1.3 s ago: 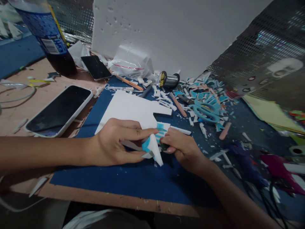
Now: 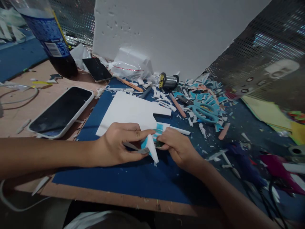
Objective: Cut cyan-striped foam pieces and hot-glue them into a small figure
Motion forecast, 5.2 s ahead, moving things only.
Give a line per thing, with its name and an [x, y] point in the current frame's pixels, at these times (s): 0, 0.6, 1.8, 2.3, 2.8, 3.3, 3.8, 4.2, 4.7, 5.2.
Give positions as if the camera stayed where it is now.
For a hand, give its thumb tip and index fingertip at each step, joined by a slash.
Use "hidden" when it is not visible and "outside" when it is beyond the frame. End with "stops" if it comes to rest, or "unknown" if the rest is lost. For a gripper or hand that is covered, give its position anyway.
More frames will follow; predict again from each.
small cyan-and-white foam piece: [150, 147] [151, 150] [150, 150] [150, 150] [152, 148] [148, 134] [151, 142] [157, 135] [154, 139] [144, 126]
green-handled craft knife: [159, 145] [159, 146] [159, 146] [159, 147] [162, 145] [176, 139] [169, 136] [172, 132] [169, 133] [181, 129]
left hand: [146, 148]/[158, 133] [148, 151]/[159, 136] [148, 152]/[158, 136] [148, 152]/[159, 137] [147, 150]/[160, 134] [147, 142]/[155, 124] [149, 144]/[158, 129] [148, 146]/[161, 122] [152, 149]/[163, 125] [152, 137]/[150, 122]
right hand: [161, 140]/[160, 146] [160, 140]/[158, 149] [160, 141]/[156, 148] [159, 140]/[155, 148] [164, 142]/[162, 149] [177, 139]/[168, 143] [156, 144]/[154, 137] [162, 136]/[162, 139] [161, 138]/[160, 142] [177, 129]/[170, 133]

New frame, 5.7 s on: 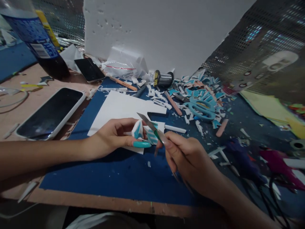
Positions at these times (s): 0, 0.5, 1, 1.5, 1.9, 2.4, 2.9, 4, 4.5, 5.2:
small cyan-and-white foam piece: [138, 130] [139, 130] [139, 129] [139, 132] [140, 135] [141, 137] [141, 139] [140, 134] [140, 134] [141, 138]
green-handled craft knife: [158, 135] [157, 136] [158, 136] [158, 139] [157, 141] [153, 145] [152, 149] [158, 136] [158, 137] [158, 141]
left hand: [143, 143]/[149, 125] [144, 139]/[151, 131] [143, 139]/[150, 136] [143, 141]/[152, 137] [143, 143]/[154, 138] [141, 148]/[150, 146] [141, 151]/[150, 146] [142, 144]/[147, 129] [142, 145]/[147, 133] [143, 145]/[151, 138]
right hand: [163, 138]/[163, 154] [161, 140]/[165, 158] [162, 141]/[165, 158] [161, 142]/[165, 161] [160, 144]/[163, 163] [156, 145]/[158, 165] [151, 147]/[153, 170] [161, 141]/[164, 155] [161, 143]/[167, 158] [158, 144]/[162, 160]

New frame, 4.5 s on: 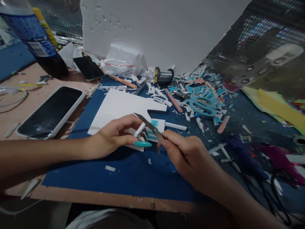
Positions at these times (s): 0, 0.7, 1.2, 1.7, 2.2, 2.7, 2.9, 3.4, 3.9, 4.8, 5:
small cyan-and-white foam piece: [140, 131] [141, 135] [141, 136] [142, 137] [142, 139] [140, 136] [139, 134] [140, 139] stops
green-handled craft knife: [158, 134] [158, 138] [155, 138] [153, 140] [152, 142] [154, 137] [154, 136] [153, 141] [152, 144] [150, 146] [151, 147]
left hand: [142, 142]/[147, 130] [143, 142]/[151, 136] [143, 144]/[152, 137] [143, 146]/[151, 142] [145, 148]/[149, 144] [143, 144]/[151, 131] [143, 143]/[150, 132] [144, 145]/[144, 143] [144, 146]/[148, 142] [143, 145]/[151, 135] [144, 144]/[150, 135]
right hand: [161, 140]/[167, 154] [158, 141]/[162, 157] [155, 140]/[162, 156] [153, 141]/[156, 158] [150, 143]/[152, 160] [157, 138]/[158, 159] [157, 138]/[159, 159] [153, 142]/[155, 161] [149, 142]/[152, 161] [148, 142]/[152, 165] [148, 141]/[152, 167]

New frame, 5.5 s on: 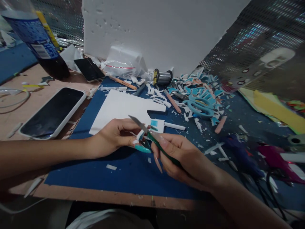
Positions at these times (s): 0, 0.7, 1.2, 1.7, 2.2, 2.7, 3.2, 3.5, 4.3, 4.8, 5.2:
small cyan-and-white foam piece: [141, 135] [143, 132] [145, 132] [148, 127] [147, 127] [142, 128] [140, 129] [139, 131] [141, 135] stops
green-handled craft knife: [155, 141] [157, 123] [157, 124] [161, 121] [165, 123] [159, 131] [158, 131] [156, 135] [155, 138] stops
left hand: [144, 143]/[150, 131] [144, 130]/[144, 121] [137, 123]/[140, 116] [141, 142]/[149, 113] [137, 133]/[147, 117] [137, 133]/[148, 122] [138, 134]/[147, 122] [140, 137]/[145, 127] [142, 142]/[147, 132] [145, 142]/[146, 131] [146, 143]/[147, 131]
right hand: [155, 134]/[157, 157] [152, 126]/[150, 130] [151, 128]/[153, 133] [155, 124]/[157, 131] [166, 123]/[161, 131] [161, 131]/[157, 139] [161, 131]/[154, 136] [160, 132]/[157, 142] [159, 135]/[156, 144] [160, 137]/[152, 142] [160, 138]/[151, 142]

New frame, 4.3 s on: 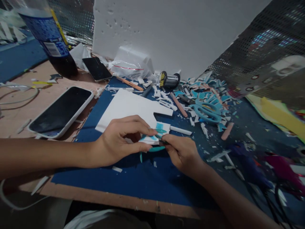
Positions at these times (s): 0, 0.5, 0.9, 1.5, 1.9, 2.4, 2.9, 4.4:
small cyan-and-white foam piece: [150, 139] [151, 139] [151, 140] [153, 137] [154, 136] [155, 138] stops
green-handled craft knife: [163, 143] [162, 143] [163, 144] [165, 144] [166, 143] [167, 146] [169, 147] [170, 147]
left hand: [151, 147]/[156, 137] [153, 146]/[155, 136] [155, 148]/[157, 136] [156, 146]/[160, 128] [155, 144]/[156, 128] [159, 149]/[155, 134] [157, 148]/[154, 134] [159, 148]/[153, 137]
right hand: [166, 140]/[163, 149] [167, 142]/[159, 147] [167, 143]/[159, 147] [169, 142]/[158, 143] [169, 142]/[158, 142] [170, 144]/[159, 144] [167, 142]/[159, 146] [169, 145]/[156, 144]

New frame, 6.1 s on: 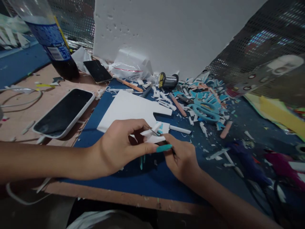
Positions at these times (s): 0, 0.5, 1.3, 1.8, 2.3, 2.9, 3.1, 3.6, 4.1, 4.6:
small cyan-and-white foam piece: [153, 136] [153, 125] [151, 131] [149, 134] [147, 138] [145, 137] [144, 137] [146, 139] [143, 136] [145, 135]
green-handled craft knife: [170, 146] [167, 136] [171, 132] [170, 134] [167, 133] [169, 131] [168, 134] [174, 132] [163, 137] [161, 136]
left hand: [158, 144]/[150, 141] [155, 121]/[165, 130] [148, 134]/[150, 120] [151, 141]/[151, 127] [152, 149]/[140, 136] [152, 145]/[135, 138] [154, 148]/[134, 139] [150, 145]/[140, 139] [148, 144]/[136, 136] [149, 144]/[137, 135]
right hand: [167, 143]/[156, 142] [166, 137]/[159, 139] [167, 135]/[164, 143] [166, 136]/[160, 141] [161, 137]/[152, 137] [164, 136]/[146, 131] [164, 138]/[143, 132] [173, 124]/[154, 126] [164, 133]/[164, 149] [162, 132]/[165, 148]

